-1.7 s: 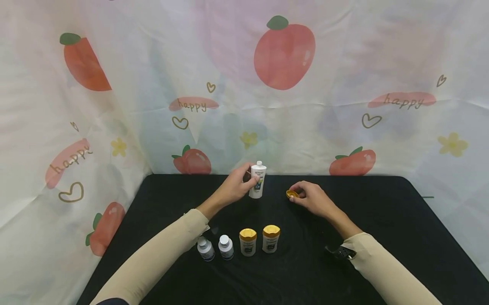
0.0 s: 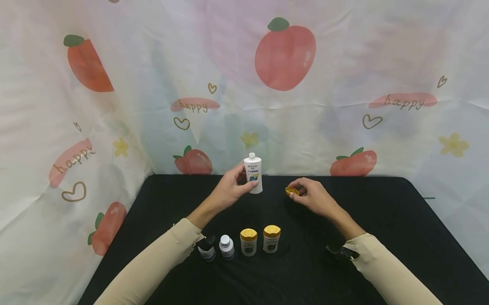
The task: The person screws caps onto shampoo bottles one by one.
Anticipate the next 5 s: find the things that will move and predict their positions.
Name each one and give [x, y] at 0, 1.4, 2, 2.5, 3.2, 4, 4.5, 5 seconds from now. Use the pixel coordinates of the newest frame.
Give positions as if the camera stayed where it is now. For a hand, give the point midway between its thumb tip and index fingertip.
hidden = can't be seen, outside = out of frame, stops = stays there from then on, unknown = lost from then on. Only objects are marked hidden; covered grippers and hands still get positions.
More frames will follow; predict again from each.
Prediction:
white shampoo bottle: [254, 175] [250, 171] [250, 174] [250, 177] [254, 185] [261, 193] [264, 195] [268, 196]
gold bottle cap: [292, 191] [288, 183] [287, 179] [286, 177] [283, 175] [282, 174] stops
left hand: [266, 174] [262, 175] [261, 178] [260, 182] [265, 188] [271, 196] [274, 198] [277, 200]
right hand: [297, 192] [294, 185] [294, 181] [293, 179] [292, 175] [291, 176] [292, 172] [291, 171]

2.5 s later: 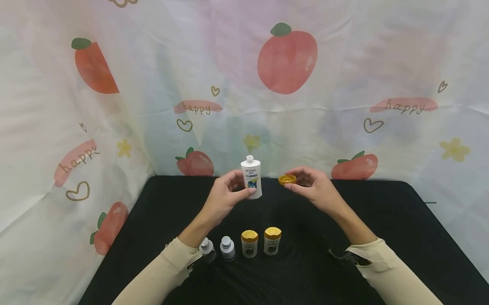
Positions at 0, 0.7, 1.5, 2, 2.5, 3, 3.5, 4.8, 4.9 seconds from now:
white shampoo bottle: [251, 179] [256, 186] [263, 194] [265, 196] [270, 198] stops
gold bottle cap: [287, 179] [285, 177] [284, 175] [285, 173] [284, 172] [279, 170] [275, 174] stops
left hand: [262, 184] [266, 190] [272, 198] [275, 200] stops
right hand: [295, 181] [293, 177] [292, 178] [294, 174] [293, 173] [289, 172] [285, 175] stops

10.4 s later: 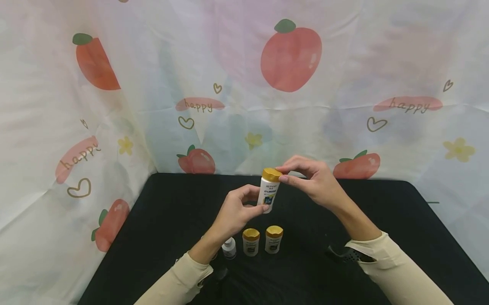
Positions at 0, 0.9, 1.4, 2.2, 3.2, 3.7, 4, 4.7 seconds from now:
white shampoo bottle: [267, 194] [270, 197] [270, 198] [269, 195] [275, 206] [275, 203] stops
gold bottle cap: [271, 175] [275, 178] [273, 179] [272, 177] [280, 188] [279, 183] stops
left hand: [277, 199] [279, 203] [278, 203] [277, 201] [284, 211] [283, 208] stops

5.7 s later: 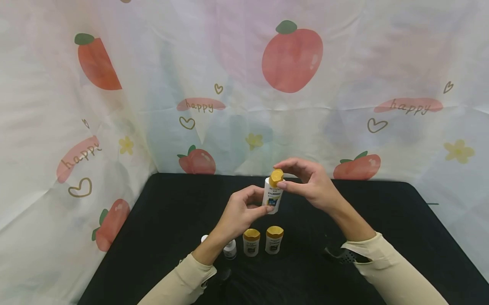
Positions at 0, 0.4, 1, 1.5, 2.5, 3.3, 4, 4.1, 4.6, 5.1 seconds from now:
left hand: [281, 201] [280, 200] [278, 200] [279, 200] [280, 197] [278, 197] [280, 198] [280, 197] [282, 190] [283, 189]

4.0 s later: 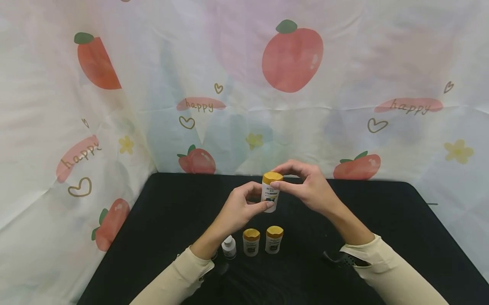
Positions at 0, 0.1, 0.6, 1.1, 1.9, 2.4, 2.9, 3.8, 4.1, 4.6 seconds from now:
white shampoo bottle: [270, 195] [271, 195] [272, 201] [274, 202] [279, 204] [288, 211] [291, 217] [293, 232] [293, 235] [292, 238]
gold bottle cap: [272, 177] [273, 177] [274, 182] [276, 182] [282, 186] [290, 193] [295, 200] [296, 217] [297, 219] [295, 223]
left hand: [279, 198] [280, 197] [282, 190] [283, 189] [290, 192] [297, 199] [303, 206] [303, 221] [303, 225] [301, 228]
right hand: [282, 180] [282, 180] [283, 185] [286, 185] [291, 188] [299, 193] [303, 200] [306, 216] [306, 220] [303, 223]

